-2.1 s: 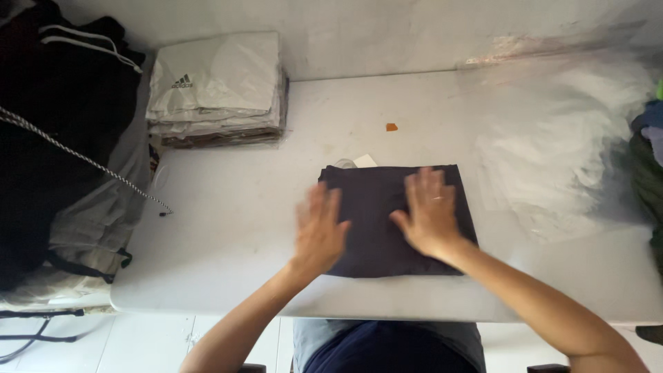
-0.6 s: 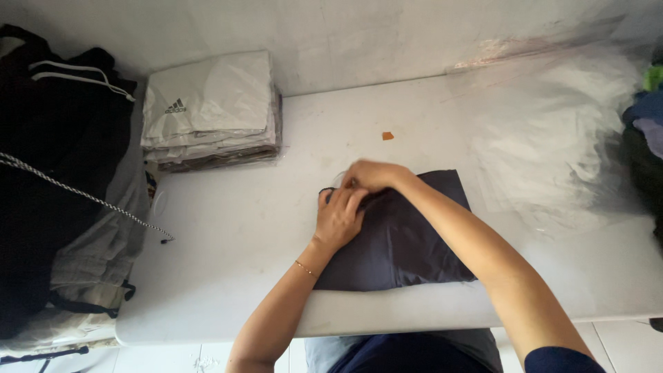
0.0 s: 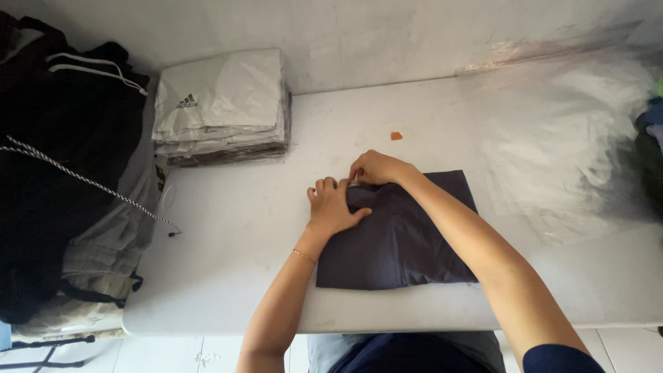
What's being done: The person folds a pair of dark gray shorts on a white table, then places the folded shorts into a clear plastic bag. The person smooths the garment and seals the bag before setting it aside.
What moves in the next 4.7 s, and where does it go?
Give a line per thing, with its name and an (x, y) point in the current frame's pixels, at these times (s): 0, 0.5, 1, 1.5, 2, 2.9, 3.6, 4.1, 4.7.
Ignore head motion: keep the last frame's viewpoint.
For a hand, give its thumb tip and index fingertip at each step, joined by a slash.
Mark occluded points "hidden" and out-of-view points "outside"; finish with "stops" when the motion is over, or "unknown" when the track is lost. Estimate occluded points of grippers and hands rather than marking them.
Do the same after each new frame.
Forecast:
dark gray shorts: (394, 231) (398, 230) (397, 231) (396, 232) (403, 234) (406, 232) (408, 163) (406, 207) (405, 207)
left hand: (371, 214)/(346, 183) (368, 211)/(363, 190) (363, 193)/(350, 191) (361, 190)/(348, 191) (370, 191)/(363, 180) (339, 211)/(352, 206) (344, 170)/(332, 150) (341, 255)/(353, 234) (367, 247)/(372, 229)
right hand: (359, 180)/(352, 181) (365, 191)/(363, 192) (354, 186)/(352, 183) (353, 186)/(355, 193) (388, 196)/(385, 173) (474, 209)/(475, 210) (485, 148)/(488, 139) (487, 245)/(478, 235) (388, 252)/(387, 228)

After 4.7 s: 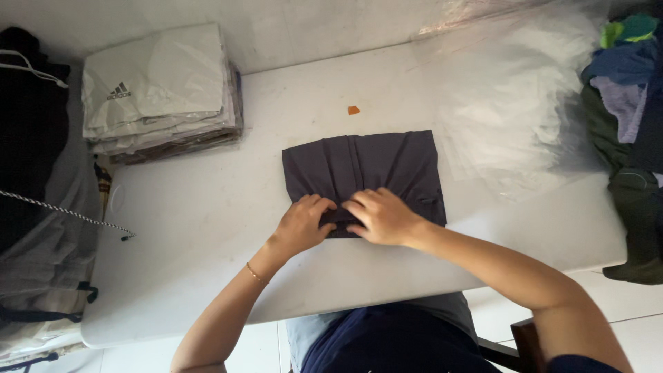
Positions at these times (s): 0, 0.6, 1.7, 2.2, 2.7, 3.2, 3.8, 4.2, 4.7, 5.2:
dark gray shorts: (363, 183) (366, 181) (374, 184) (374, 184) (374, 184) (374, 184) (369, 187) (392, 180) (435, 164) (442, 161)
clear plastic bag: hidden hidden (514, 100) (511, 101) (453, 179) (362, 211) (281, 204) (278, 214) (254, 213) (254, 213)
left hand: (329, 228)/(333, 209) (318, 219)/(328, 213) (513, 135)/(504, 115) (492, 130)/(495, 130) (403, 167)/(410, 166) (356, 193)/(329, 164) (257, 211)/(263, 175) (337, 230)/(346, 206) (364, 181)/(345, 177) (418, 167)/(398, 154)
right hand: (350, 230)/(347, 207) (342, 204)/(348, 203) (527, 117)/(548, 104) (518, 123)/(520, 126) (464, 187)/(453, 173) (353, 274)/(326, 237) (401, 175)/(435, 176) (438, 159)/(448, 148) (486, 143)/(513, 117) (461, 132)/(464, 134)

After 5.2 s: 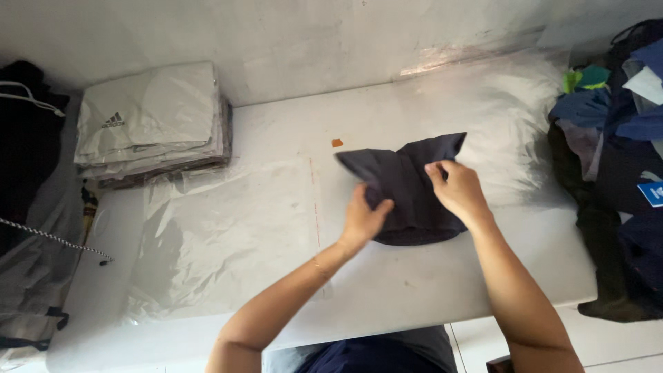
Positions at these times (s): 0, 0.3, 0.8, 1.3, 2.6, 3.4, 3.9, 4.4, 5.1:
dark gray shorts: (412, 194) (418, 188) (423, 183) (429, 210) (330, 245) (321, 253) (322, 254) (327, 252) (364, 249)
clear plastic bag: (228, 240) (228, 240) (229, 247) (263, 249) (260, 253) (253, 255) (259, 254) (263, 249) (331, 203)
left hand: (389, 198)/(371, 186) (432, 226)/(415, 198) (310, 227)/(295, 221) (343, 235)/(343, 237) (318, 207)/(315, 207) (328, 228)/(325, 229) (340, 233)/(336, 232) (352, 234)/(350, 233) (314, 342)/(293, 344)
right hand: (429, 167)/(433, 169) (407, 184)/(431, 187) (432, 174)/(441, 177) (447, 204)/(442, 200) (309, 255)/(321, 242) (318, 307)/(303, 283) (318, 301)/(327, 285) (338, 252)/(341, 243) (362, 319)/(346, 266)

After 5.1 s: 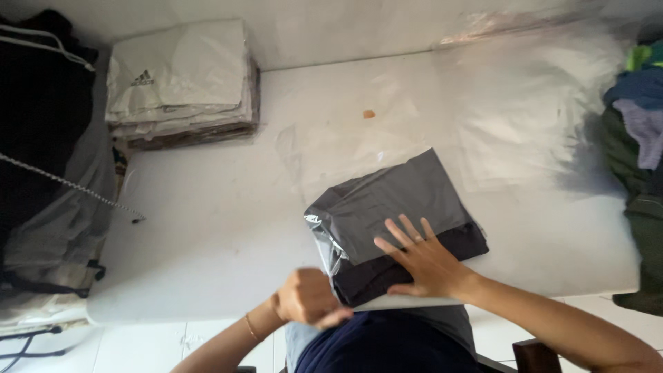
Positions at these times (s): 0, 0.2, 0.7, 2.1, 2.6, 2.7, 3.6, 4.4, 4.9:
dark gray shorts: (394, 225) (386, 216) (384, 212) (382, 211) (388, 212) (388, 210) (378, 212) (376, 176) (356, 196)
clear plastic bag: (373, 174) (373, 168) (372, 172) (367, 166) (372, 163) (373, 164) (372, 167) (370, 171) (359, 198)
left hand: (349, 312)/(325, 312) (378, 337)/(384, 321) (372, 294)/(380, 278) (319, 236)/(318, 236) (329, 262)/(311, 220) (324, 250)/(308, 217) (323, 238)/(300, 215) (345, 262)/(327, 228) (392, 331)/(393, 331)
right hand: (388, 294)/(376, 241) (381, 254)/(370, 224) (399, 286)/(368, 223) (383, 263)/(379, 235) (454, 215)/(456, 173) (455, 210)/(457, 182) (443, 209)/(456, 208) (351, 230)/(342, 192) (387, 227)/(353, 229)

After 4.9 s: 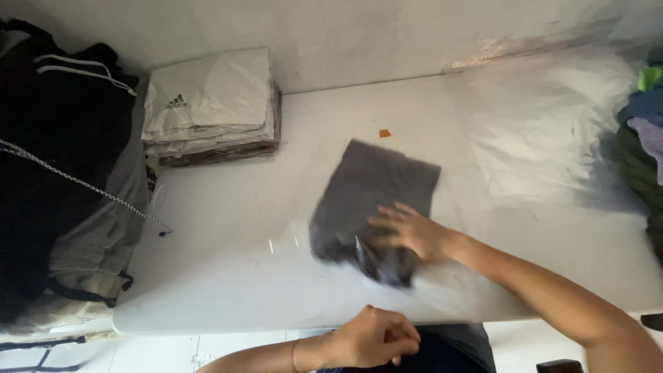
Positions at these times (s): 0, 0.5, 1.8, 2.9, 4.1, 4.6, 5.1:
dark gray shorts: (375, 212) (390, 246) (383, 201) (385, 205) stops
clear plastic bag: (378, 214) (411, 245) (410, 216) (412, 223) (420, 224) stops
left hand: (415, 347)/(416, 347) (389, 198)/(385, 180) (324, 218)/(319, 222) (339, 245)/(317, 218) (338, 240)/(331, 229) (314, 217)/(321, 240) (326, 235)/(317, 239)
right hand: (407, 243)/(373, 244) (440, 303)/(395, 253) (389, 261)/(365, 246) (370, 265)/(355, 243) (351, 230)/(359, 217) (346, 260)/(334, 247) (371, 264)/(353, 242)

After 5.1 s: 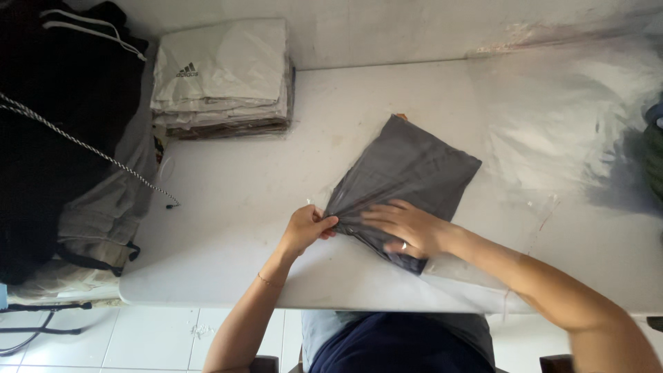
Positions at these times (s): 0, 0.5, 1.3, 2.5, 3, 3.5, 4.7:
dark gray shorts: (404, 192) (405, 190) (392, 190) (375, 181) (398, 182) stops
clear plastic bag: (433, 212) (433, 216) (431, 218) (367, 220) (366, 193) (370, 194) (378, 193)
left hand: (337, 218)/(327, 221) (428, 291)/(432, 280) (435, 302)/(443, 299) (365, 203)/(340, 174) (338, 198)/(327, 177) (310, 245)/(295, 243) (363, 250)/(366, 247)
right hand: (383, 250)/(366, 226) (437, 273)/(426, 267) (422, 252)/(401, 233) (461, 157)/(457, 142) (460, 200)/(464, 183) (457, 182)/(456, 174) (464, 190)/(459, 180)

